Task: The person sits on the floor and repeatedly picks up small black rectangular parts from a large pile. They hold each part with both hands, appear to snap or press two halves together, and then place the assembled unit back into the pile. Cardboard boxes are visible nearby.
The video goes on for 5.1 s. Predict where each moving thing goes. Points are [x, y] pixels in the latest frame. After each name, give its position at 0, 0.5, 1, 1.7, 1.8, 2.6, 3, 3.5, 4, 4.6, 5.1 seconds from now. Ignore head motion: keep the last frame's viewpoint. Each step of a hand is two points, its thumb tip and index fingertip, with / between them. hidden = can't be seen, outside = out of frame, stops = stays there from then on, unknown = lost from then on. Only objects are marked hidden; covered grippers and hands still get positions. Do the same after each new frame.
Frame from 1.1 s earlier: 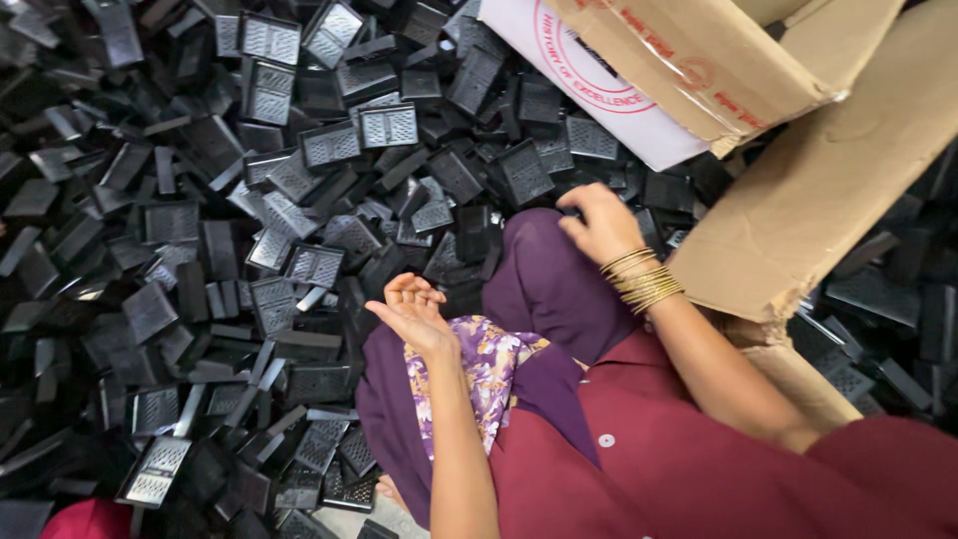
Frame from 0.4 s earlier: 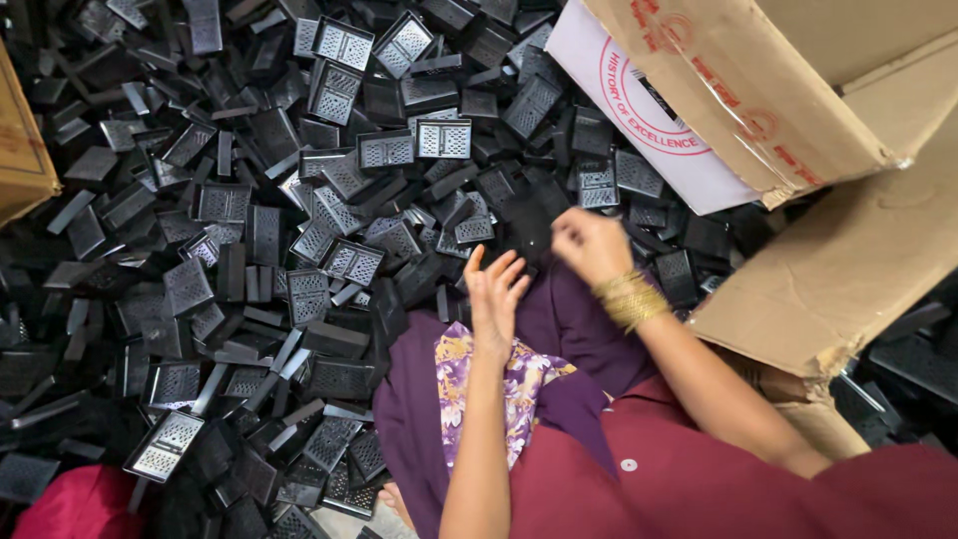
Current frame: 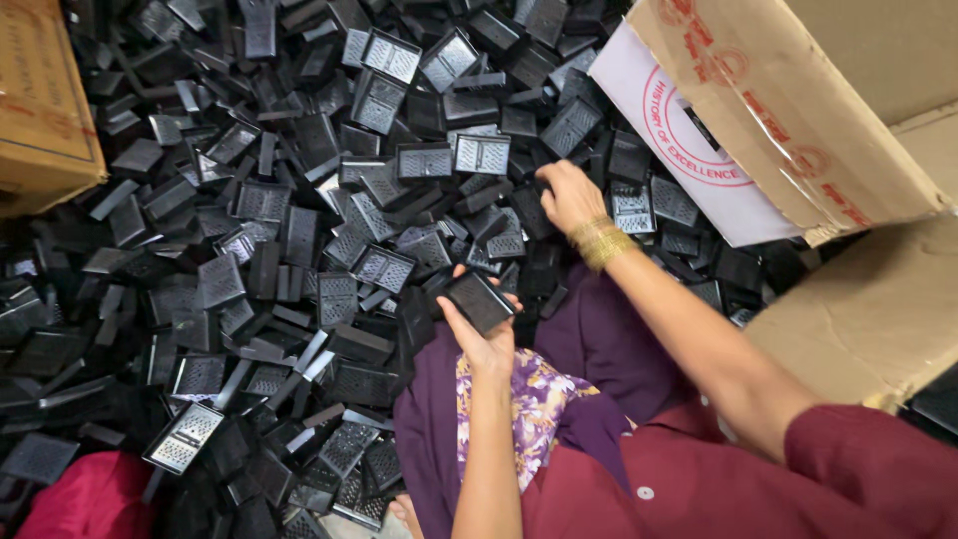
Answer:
black plastic grater half: [479, 301] [489, 295] [504, 303] [519, 303] [515, 305] [518, 309] [514, 306] [516, 310] [526, 346] [529, 357] hidden
black grater half with perforated metal plate: hidden [560, 149] [592, 301] [532, 297] [528, 298] [530, 303] [528, 299] [525, 307] [528, 343] [532, 353] hidden
left hand: [440, 299]/[459, 268] [455, 289]/[471, 263] [473, 291]/[488, 264] [498, 296]/[508, 269] [497, 296]/[507, 269] [501, 295]/[513, 272] [496, 296]/[508, 272] [498, 298]/[509, 277] [457, 312]/[495, 328] [455, 326]/[486, 341] [434, 313]/[483, 298]
right hand: [542, 190]/[536, 173] [576, 160]/[581, 153] [606, 318]/[614, 290] [526, 325]/[531, 263] [523, 326]/[525, 263] [527, 327]/[526, 269] [527, 324]/[529, 267] [521, 336]/[519, 279] [539, 364]/[526, 312] [549, 376]/[547, 354] [592, 320]/[567, 309]

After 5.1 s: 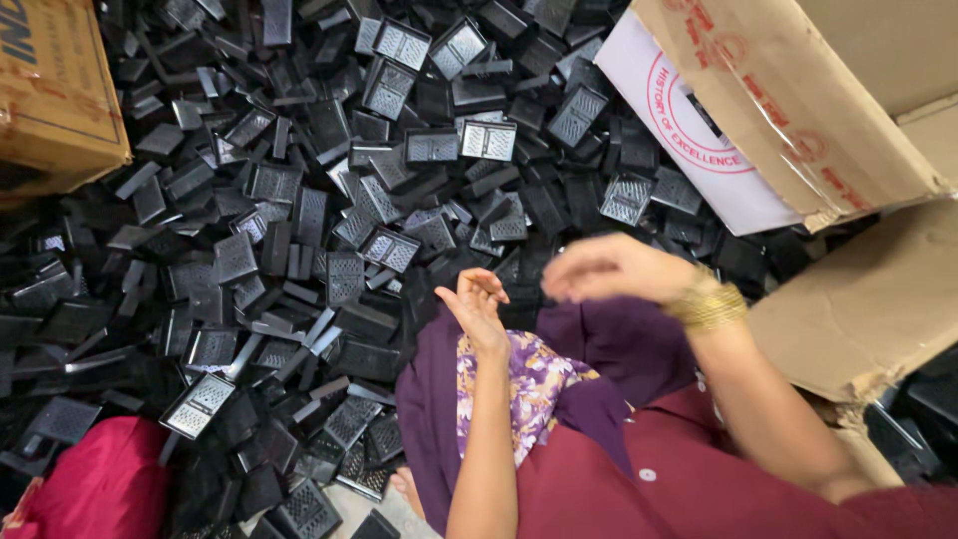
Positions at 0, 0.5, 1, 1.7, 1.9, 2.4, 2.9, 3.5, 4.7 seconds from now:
black plastic grater half: hidden hidden [542, 239] [537, 309] [517, 287] [507, 286] [519, 285] [519, 286] [514, 322]
black plastic grater half: hidden hidden hidden hidden hidden [612, 274] [531, 272] [529, 282] [516, 318]
left hand: [436, 291]/[484, 278] [450, 270]/[479, 269] [466, 270]/[506, 262] [525, 283]/[550, 268] [490, 277]/[516, 255] [473, 277]/[499, 250] [505, 280]/[509, 254] [501, 280]/[506, 254] [459, 290]/[488, 314]
right hand: [585, 294]/[563, 286] [509, 150]/[527, 103] [551, 224]/[553, 206] [617, 260]/[606, 249] [609, 299]/[622, 289] [614, 305]/[624, 273] [526, 296]/[529, 242] [523, 312]/[524, 253] [532, 345]/[532, 326]

